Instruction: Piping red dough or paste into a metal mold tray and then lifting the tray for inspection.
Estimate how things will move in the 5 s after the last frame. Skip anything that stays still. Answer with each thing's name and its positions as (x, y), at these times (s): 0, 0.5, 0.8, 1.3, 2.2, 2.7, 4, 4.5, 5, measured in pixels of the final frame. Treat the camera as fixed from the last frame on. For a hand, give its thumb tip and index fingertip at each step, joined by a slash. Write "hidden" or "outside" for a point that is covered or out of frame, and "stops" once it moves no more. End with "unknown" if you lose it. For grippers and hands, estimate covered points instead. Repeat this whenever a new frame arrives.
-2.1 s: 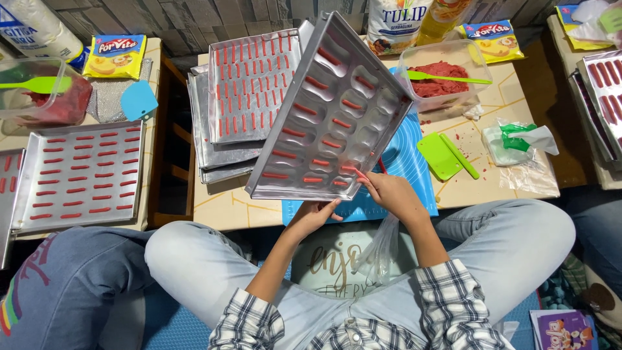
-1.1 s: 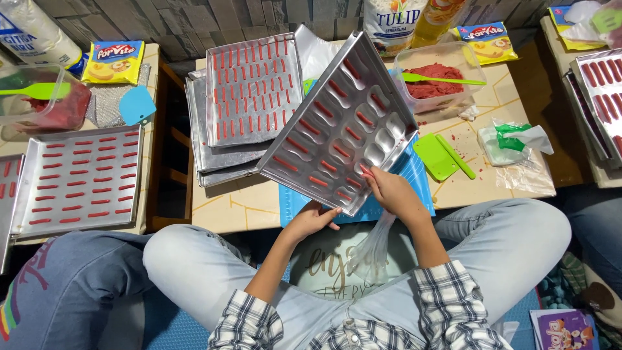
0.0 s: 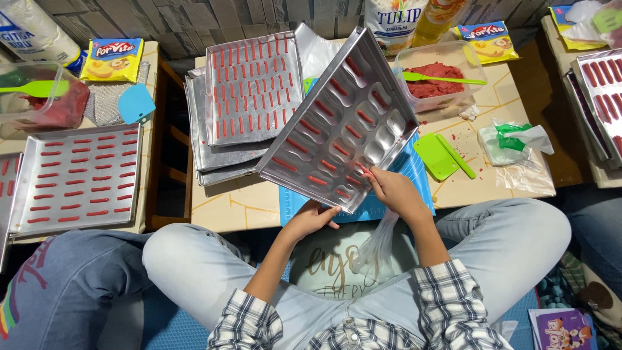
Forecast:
metal mold tray with oval cavities: (340, 128) (339, 127) (338, 127) (340, 129) (319, 118) (311, 129) (278, 112) stops
clear piping bag of red dough: (388, 219) (390, 218) (391, 219) (392, 219) (399, 212) (471, 213) (386, 243) (411, 205) (401, 198)
left hand: (337, 209)/(331, 194) (337, 208)/(328, 193) (337, 208)/(330, 192) (338, 207)/(334, 196) (331, 204)/(321, 190) (323, 195)/(319, 184) (280, 183)/(280, 171) (281, 183)/(277, 165) (282, 182)/(277, 165)
right hand: (369, 173)/(375, 184) (371, 173)/(375, 183) (371, 175)/(376, 182) (372, 177)/(375, 184) (390, 170)/(391, 184) (485, 164)/(469, 164) (382, 208)/(380, 199) (418, 155)/(410, 149) (413, 153)/(405, 150)

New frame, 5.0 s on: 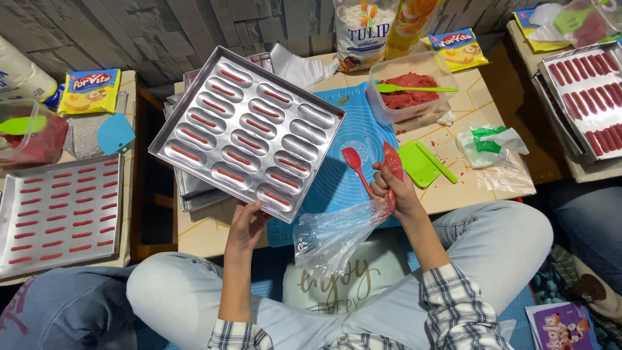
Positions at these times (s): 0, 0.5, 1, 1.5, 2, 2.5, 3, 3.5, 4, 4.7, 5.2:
metal mold tray with oval cavities: (248, 134) (247, 134) (248, 134) (253, 134) (276, 134) (295, 138) (315, 144) (320, 147) (319, 150) (317, 146) (315, 145)
clear piping bag of red dough: (377, 212) (375, 214) (371, 213) (370, 215) (372, 218) (375, 222) stops
left hand: (260, 205)/(255, 188) (260, 204)/(255, 187) (260, 205)/(256, 187) (267, 205)/(262, 191) (291, 212)/(290, 200) (306, 220)/(306, 210) (312, 227)/(303, 211) (315, 222)/(308, 209) (316, 221)/(307, 206) (313, 219)/(305, 203) (311, 218)/(302, 202)
right hand: (384, 167)/(376, 165) (399, 163)/(384, 181) (393, 164)/(386, 186) (391, 164)/(379, 186) (379, 172)/(372, 193) (360, 183)/(369, 206) (356, 185)/(365, 203) stops

